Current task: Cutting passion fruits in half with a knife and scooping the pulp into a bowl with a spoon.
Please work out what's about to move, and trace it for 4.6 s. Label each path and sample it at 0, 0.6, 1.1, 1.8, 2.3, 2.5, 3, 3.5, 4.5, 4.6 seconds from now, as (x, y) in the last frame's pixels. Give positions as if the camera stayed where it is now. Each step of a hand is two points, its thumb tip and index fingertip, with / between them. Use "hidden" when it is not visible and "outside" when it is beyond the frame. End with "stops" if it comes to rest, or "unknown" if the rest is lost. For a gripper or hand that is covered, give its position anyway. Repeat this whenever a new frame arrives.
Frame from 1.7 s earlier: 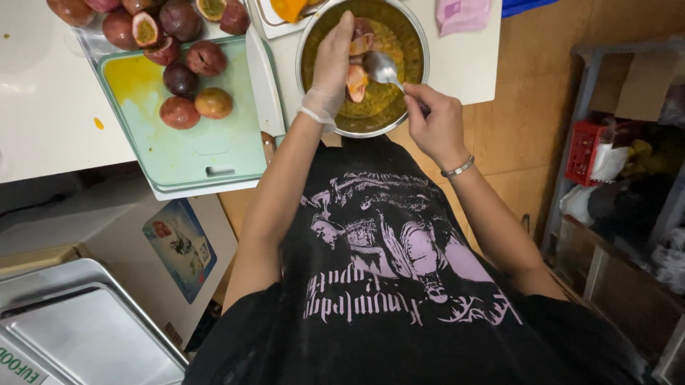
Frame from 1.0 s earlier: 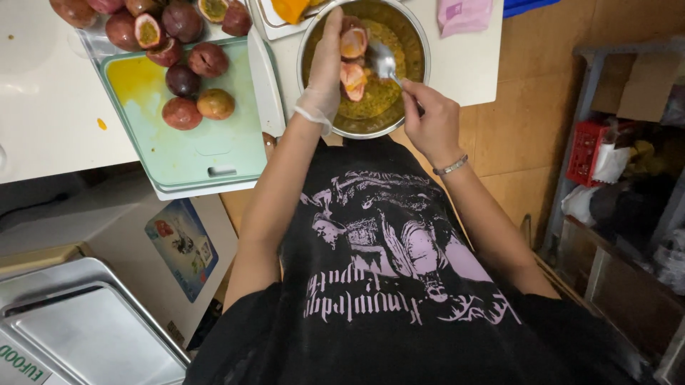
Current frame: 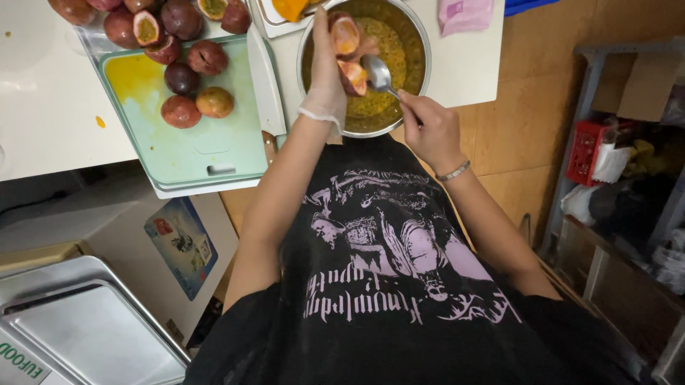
metal spoon: (385, 83) (405, 68) (383, 91) (409, 83) (406, 93) (401, 90) (393, 86) (387, 66) (376, 72) (374, 83)
pair of passion fruit halves: (348, 56) (356, 67) (354, 68) (355, 60) hidden hidden hidden hidden hidden hidden
passion fruit half: (213, 6) (213, 6) (213, 6) (213, 6) (213, 6) (211, 5) (207, 3) (360, 58) (361, 53) (357, 52)
left hand: (320, 14)/(356, 23) (334, 26)/(369, 33) (335, 28)/(362, 41) (355, 15)/(363, 30) unknown
right hand: (404, 104)/(401, 93) (425, 99)/(417, 83) (415, 114)/(401, 99) (426, 104)/(422, 94) (420, 110)/(420, 99) (415, 108)/(414, 97) (409, 104)/(409, 92) (408, 92)/(400, 73) (392, 100)/(384, 82) (390, 107)/(384, 92)

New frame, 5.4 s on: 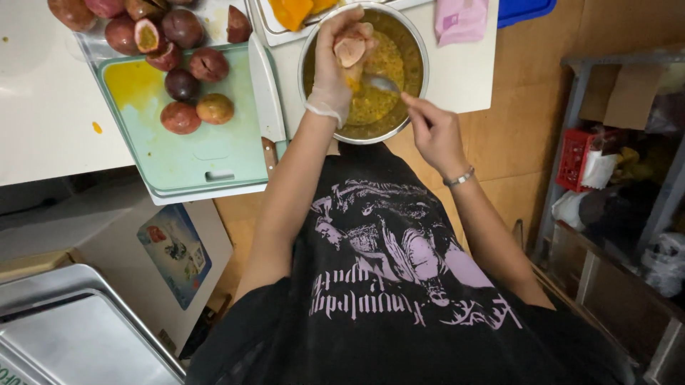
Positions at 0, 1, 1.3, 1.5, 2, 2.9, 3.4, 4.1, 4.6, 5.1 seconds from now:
metal spoon: (393, 90) (402, 87) (405, 89) (402, 95) (400, 90) (380, 72) (376, 70) (382, 64) stops
passion fruit half: (350, 49) (362, 27) hidden hidden hidden hidden hidden hidden hidden hidden
passion fruit half: (239, 26) (239, 26) (239, 26) (239, 26) (276, 34) (351, 51) (360, 60) (369, 51) (371, 47) (367, 46)
left hand: (337, 21)/(359, 18) outside outside unknown
right hand: (408, 112)/(401, 97) (413, 111)/(406, 97) (418, 112)/(412, 98) (417, 114)/(412, 101) (414, 108)/(409, 95) (402, 94)/(393, 76) (405, 101)/(388, 79) (398, 94)/(391, 75) stops

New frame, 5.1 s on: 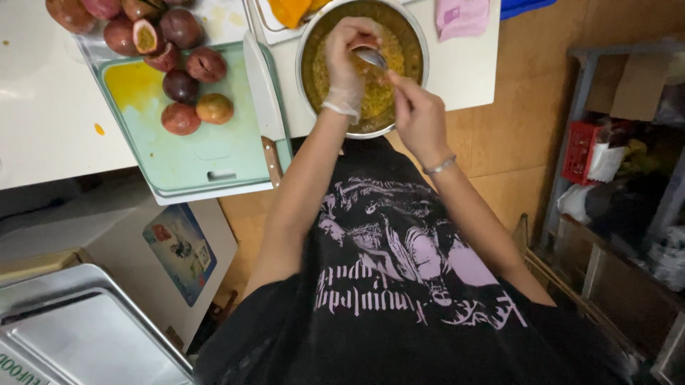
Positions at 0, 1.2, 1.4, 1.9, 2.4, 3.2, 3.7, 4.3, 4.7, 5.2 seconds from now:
metal spoon: (378, 63) (384, 74) (382, 83) (400, 92) (411, 95) (394, 89) (388, 68) (384, 76) (378, 72) (393, 96)
passion fruit half: (364, 47) (372, 37) (369, 30) (375, 7) hidden hidden hidden hidden hidden hidden
passion fruit half: (147, 36) (147, 36) (147, 36) (147, 36) (147, 36) (180, 41) (375, 54) (374, 50) (368, 55) (362, 30)
left hand: (346, 32)/(365, 35) (351, 13)/(380, 1) (340, 5)/outside outside outside (205, 32)/(181, 24) (366, 26)/(379, 34) (369, 28)/(383, 32) (362, 30)/(377, 38) (352, 2)/(367, 0)
right hand: (394, 96)/(388, 80) (402, 98)/(397, 86) (399, 105)/(395, 95) (417, 115)/(411, 103) (425, 113)/(421, 100) (411, 110)/(406, 96) (406, 99)/(400, 82) (403, 103)/(396, 86) (399, 100)/(394, 87) (412, 114)/(407, 103)

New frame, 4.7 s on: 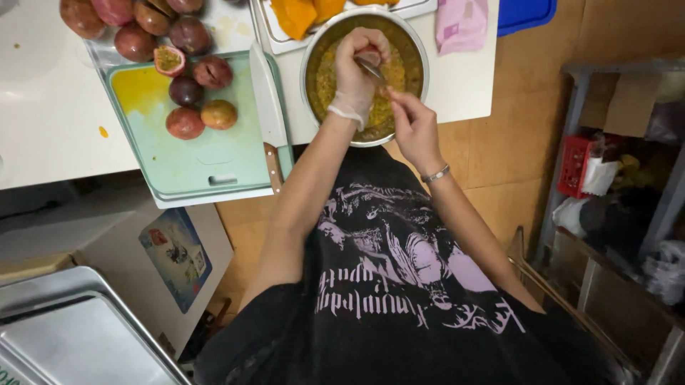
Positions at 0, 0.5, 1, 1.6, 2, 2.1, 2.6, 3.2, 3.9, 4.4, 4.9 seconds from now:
metal spoon: (378, 76) (393, 100) (408, 90) (387, 92) (390, 82) (378, 87) (388, 78) (380, 80) (376, 83) (391, 110) (397, 100)
passion fruit half: (368, 59) (363, 34) hidden hidden hidden hidden hidden hidden hidden hidden hidden
passion fruit half: (169, 60) (169, 60) (169, 60) (160, 54) (200, 58) (280, 60) (378, 49) (370, 49) (366, 61) (358, 47) hidden
left hand: (363, 35)/(378, 42) (354, 7)/(368, 6) (333, 8)/outside (189, 52)/(143, 45) (221, 34)/(225, 38) (261, 31)/(288, 27) (366, 22)/(383, 33) (356, 22)/(373, 35) (352, 30)/(368, 45) (344, 18)/(365, 28) outside
right hand: (398, 103)/(394, 91) (411, 118)/(406, 106) (422, 111)/(417, 98) (406, 111)/(401, 98) (407, 109)/(402, 94) (400, 109)/(394, 93) (404, 104)/(398, 90) (395, 104)/(390, 91) (391, 109)/(386, 98) (409, 126)/(402, 115) (415, 123)/(408, 110)

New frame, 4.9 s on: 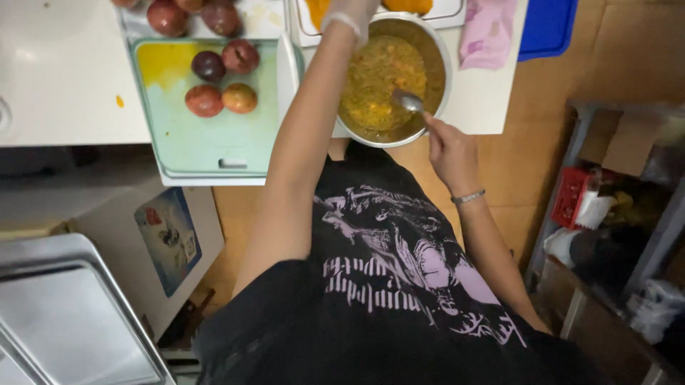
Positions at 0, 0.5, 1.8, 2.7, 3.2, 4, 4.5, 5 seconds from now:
metal spoon: (416, 107) (420, 105) (414, 72) (425, 71) (416, 84) (421, 77) (432, 83) (419, 87)
split red passion fruit: (241, 57) (241, 51) (400, 81) (397, 85) (393, 82) stops
left hand: outside/(359, 4) (236, 61)/(216, 23) (393, 45)/(408, 46) (398, 45)/(413, 44) (394, 41)/(412, 37) (393, 42)/(412, 37) (388, 42)/(407, 42) (394, 53)/(407, 45)
right hand: (431, 131)/(426, 118) (434, 128)/(431, 115) (428, 108)/(424, 88) (432, 103)/(428, 87) (429, 109)/(425, 94) (436, 105)/(431, 91) (449, 114)/(439, 98) (440, 114)/(429, 97)

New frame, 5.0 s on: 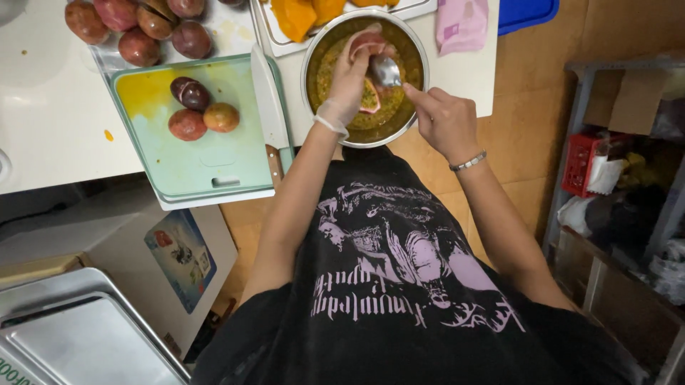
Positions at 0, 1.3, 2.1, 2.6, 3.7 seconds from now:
metal spoon: (393, 77) (416, 79) (390, 81) (387, 76) (382, 91)
split red passion fruit: (367, 77) outside (372, 76) (371, 65) (358, 51)
left hand: (366, 43)/(379, 33) outside (371, 48)/(383, 52) (361, 47)/(376, 50) (333, 23)/(367, 25)
right hand: (418, 102)/(404, 86) (434, 102)/(428, 90) (410, 107)/(402, 92) (405, 108)/(396, 91) (399, 117)/(395, 105)

